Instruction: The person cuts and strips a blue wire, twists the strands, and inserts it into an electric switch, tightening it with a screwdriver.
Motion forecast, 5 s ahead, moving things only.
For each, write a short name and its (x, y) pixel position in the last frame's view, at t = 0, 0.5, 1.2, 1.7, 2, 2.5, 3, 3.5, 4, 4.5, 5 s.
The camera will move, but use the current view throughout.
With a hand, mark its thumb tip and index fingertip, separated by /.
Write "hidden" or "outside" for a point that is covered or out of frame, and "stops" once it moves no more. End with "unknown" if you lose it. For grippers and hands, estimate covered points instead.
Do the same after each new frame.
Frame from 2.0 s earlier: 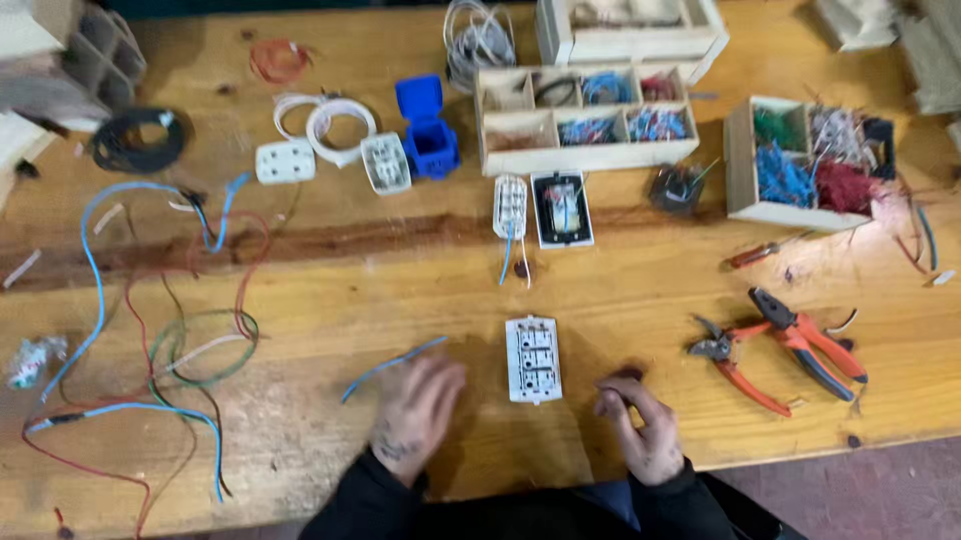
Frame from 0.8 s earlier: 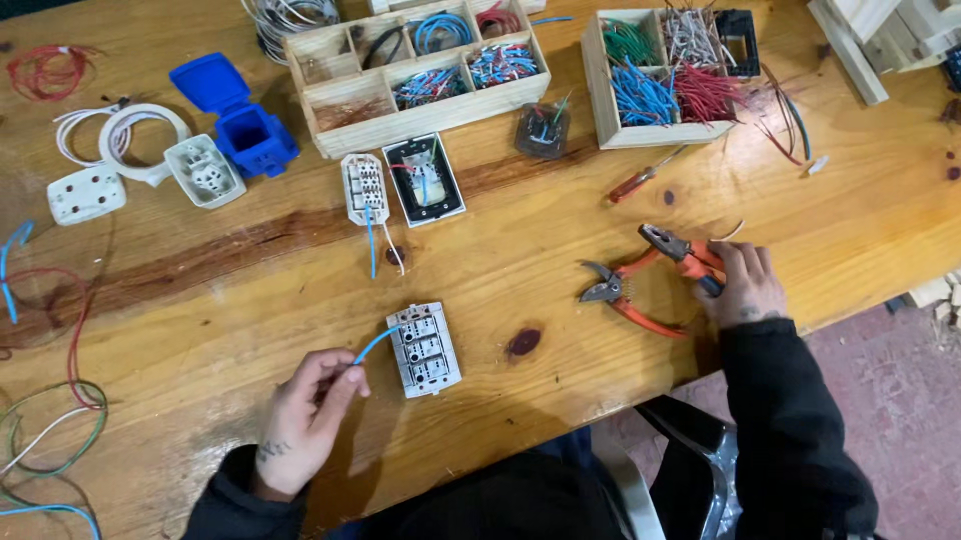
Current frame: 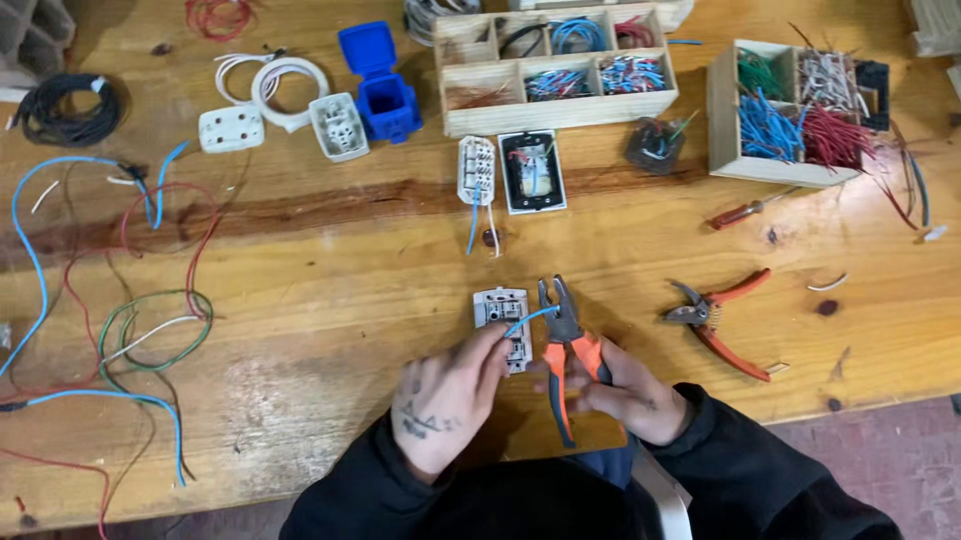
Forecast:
blue wire length: (518, 324) (519, 327) (528, 342) (525, 339) (519, 345) (422, 337) (341, 330) (272, 324) stops
short blue wire piece: hidden hidden hidden hidden hidden (536, 310) (400, 272) (392, 292) (509, 325) (521, 323) (508, 312)
orange and black combination pliers: (568, 348) (545, 350) (560, 348) (555, 339) (560, 337) (548, 333) (617, 337) (823, 303) (837, 312) stops
left hand: (501, 351)/(506, 330) (497, 346)/(497, 344) (523, 346)/(526, 337) (527, 345)/(518, 354) (530, 342)/(525, 348) (548, 320)/(526, 275) (402, 283)/(396, 279) (389, 303)/(398, 295) (503, 344)/(505, 340) (513, 340)/(512, 340) (503, 321)/(523, 313)
right hand: (579, 401)/(547, 360) (559, 385)/(534, 328) (557, 365)/(555, 324) (563, 342)/(561, 324) (570, 341)/(554, 319) (548, 336)/(547, 312) (618, 348)/(616, 309) (808, 327)/(845, 285) (775, 312)/(781, 288) (520, 331)/(509, 321) (629, 339)/(630, 311)

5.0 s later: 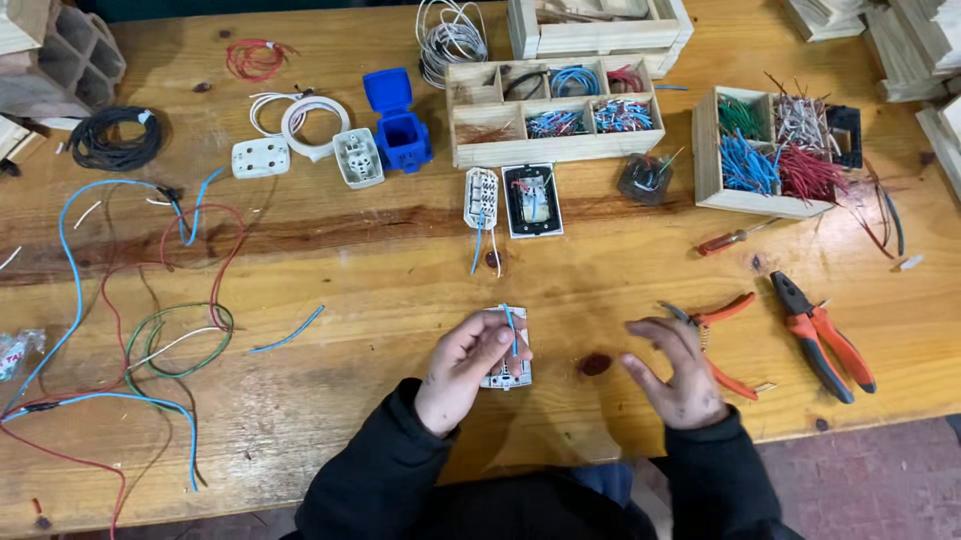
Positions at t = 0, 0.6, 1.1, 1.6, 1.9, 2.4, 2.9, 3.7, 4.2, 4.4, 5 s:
short blue wire piece: (512, 328) (522, 321) (525, 308) (523, 299) (522, 298) (511, 311) (517, 311) (526, 310) (547, 308) (554, 312) (516, 305)
orange-handled shears: (712, 333) (701, 339) (651, 347) (532, 330) (529, 328) (530, 330) (539, 336) (691, 334) stops
left hand: (508, 336)/(526, 330) (520, 334)/(527, 328) (525, 327)/(524, 319) (511, 313)/(513, 299) (502, 316)/(513, 303) (504, 320)/(511, 314) (504, 320)/(507, 321) (508, 316)/(518, 306) (533, 314)/(537, 307) (542, 319)/(547, 310) (498, 314)/(516, 311)
right hand: (625, 358)/(625, 332) (708, 396)/(719, 308) (649, 362)/(656, 314) (538, 355)/(545, 299) (536, 348)/(547, 294) (539, 342)/(547, 300) (527, 374)/(561, 309) (709, 340)/(702, 326) (667, 303)/(670, 287) (576, 315)/(565, 293) (633, 248)/(628, 257)

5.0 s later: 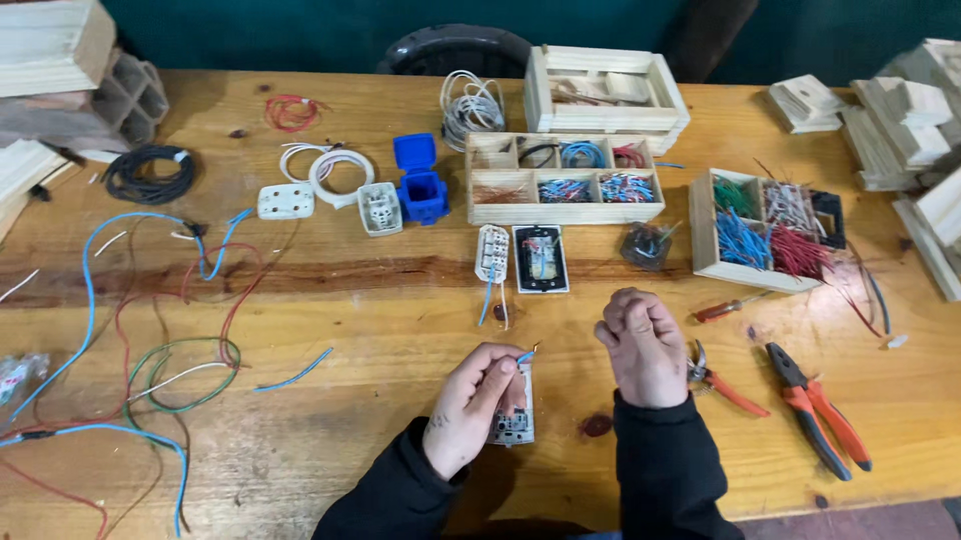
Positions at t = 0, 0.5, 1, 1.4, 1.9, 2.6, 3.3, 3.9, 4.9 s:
short blue wire piece: (526, 357) (502, 357) (504, 330) (517, 344) (508, 353) (512, 367) (504, 383) (524, 359) (485, 392)
left hand: (508, 365)/(525, 363) (487, 366)/(499, 359) (490, 340)/(492, 325) (503, 359)/(501, 345) (505, 361)/(506, 350) (509, 373)/(523, 393) (500, 376)/(514, 395) (521, 370)/(525, 376) (512, 416)/(490, 363)
right hand: (640, 309)/(635, 317) (586, 214)/(587, 211) (535, 312)/(510, 305) (534, 333)/(521, 337) (533, 340)/(527, 349) (531, 350)/(523, 358) (582, 322)/(571, 336) (534, 348)/(522, 352) (664, 397)/(670, 391)

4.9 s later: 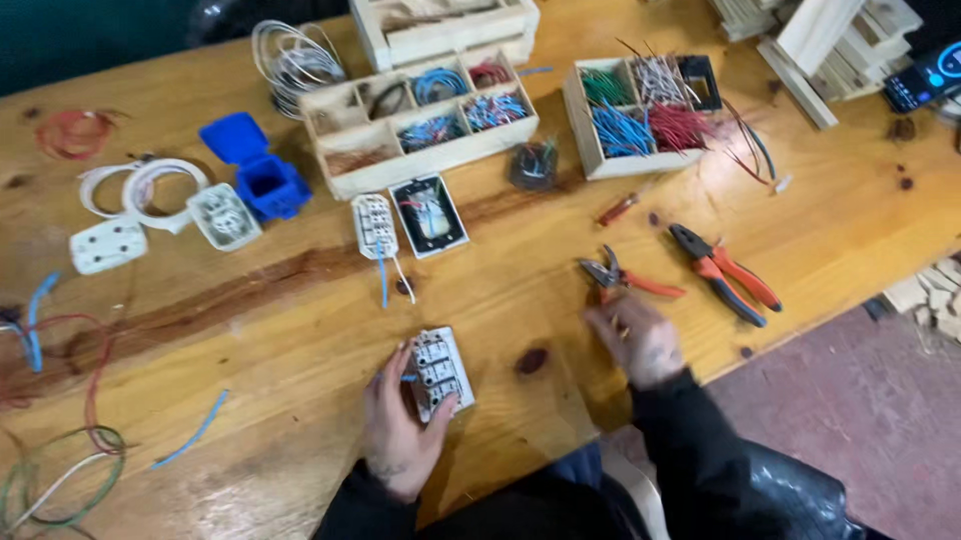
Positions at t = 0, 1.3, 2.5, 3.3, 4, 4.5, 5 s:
short blue wire piece: (408, 378) hidden (355, 404) (346, 404) (349, 415) (349, 408) (352, 402)
white triple switch module: (438, 374) (388, 360) (373, 375) (369, 375) (372, 376) stops
orange-handled screwdriver: (626, 202) (470, 348) (458, 361) (451, 361) (452, 366) (448, 361) (456, 361)
left hand: (444, 391)/(405, 347) (400, 391)/(345, 350) (398, 380)/(343, 375) (394, 383)/(339, 376) (392, 384)/(340, 380) (397, 383)/(337, 358) (400, 382)/(343, 363)
right hand: (588, 315)/(592, 307) (506, 354)/(522, 345) (499, 348)/(504, 340) (494, 364)/(502, 355) (511, 351)/(500, 330) (495, 364)/(500, 342) (511, 351)/(519, 326)

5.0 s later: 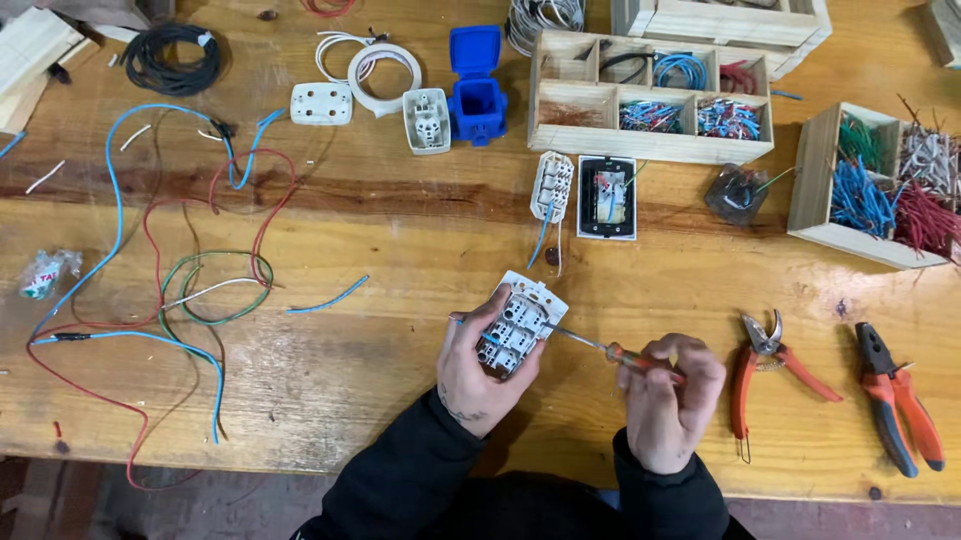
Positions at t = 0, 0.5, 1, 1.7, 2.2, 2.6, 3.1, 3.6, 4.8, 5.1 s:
short blue wire piece: (493, 341) (495, 336) (491, 334) hidden hidden (620, 336) (625, 354) (605, 342) (566, 321) (563, 331)
white triple switch module: (520, 326) (520, 321) (515, 324) (535, 322) (547, 334) (532, 320) (543, 328) (547, 327) (538, 349) (541, 360)
orange-handled screwdriver: (619, 354) (604, 358) (614, 365) (676, 307) (674, 317) stops
left hand: (540, 344)/(503, 302) (537, 343)/(506, 284) (535, 342)/(495, 303) (548, 344)/(528, 290) (557, 356)/(544, 304) (541, 343)/(507, 280) (560, 348)/(528, 293) (563, 348)/(532, 284) (552, 324)/(537, 290) (552, 324)/(546, 305)
right hand: (663, 369)/(687, 350) (645, 373)/(661, 346) (652, 386)/(665, 359) (625, 347)/(628, 327) (542, 337)/(540, 328) (633, 344)/(629, 344) (614, 358)/(599, 341) (595, 343)/(577, 334) (557, 318)/(545, 314) (569, 332)/(549, 329)

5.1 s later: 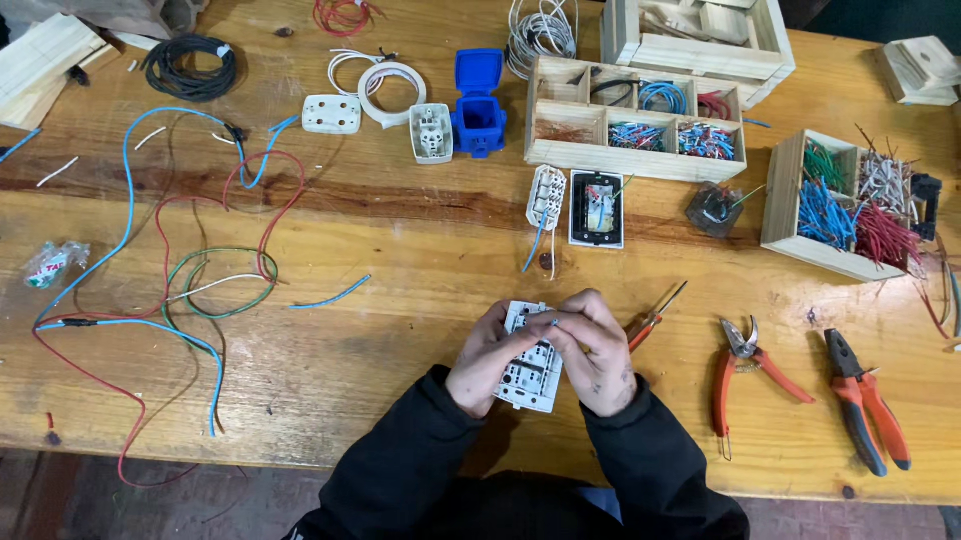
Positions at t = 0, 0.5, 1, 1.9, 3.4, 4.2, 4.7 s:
short blue wire piece: (551, 324) (509, 339) (510, 352) (517, 340) (540, 359) (500, 322) (502, 322)
white triple switch module: (530, 357) (524, 368) (519, 368) (514, 365) (511, 381) (487, 351) (491, 351)
orange-handled screwdriver: (653, 318) (652, 314) (638, 388) (621, 382) (610, 402) (624, 380) (613, 374)
left hand: (541, 322)/(535, 306) (517, 350)/(545, 310) (514, 350)/(536, 313) (516, 341)/(526, 310) (529, 355)/(532, 334) (500, 324)/(502, 300) (503, 323)/(508, 302)
right hand: (557, 324)/(539, 322) (646, 335)/(618, 318) (693, 428)/(729, 408) (644, 409)/(656, 389) (586, 403)/(599, 387) (621, 390)/(592, 382) (613, 393)/(602, 359)

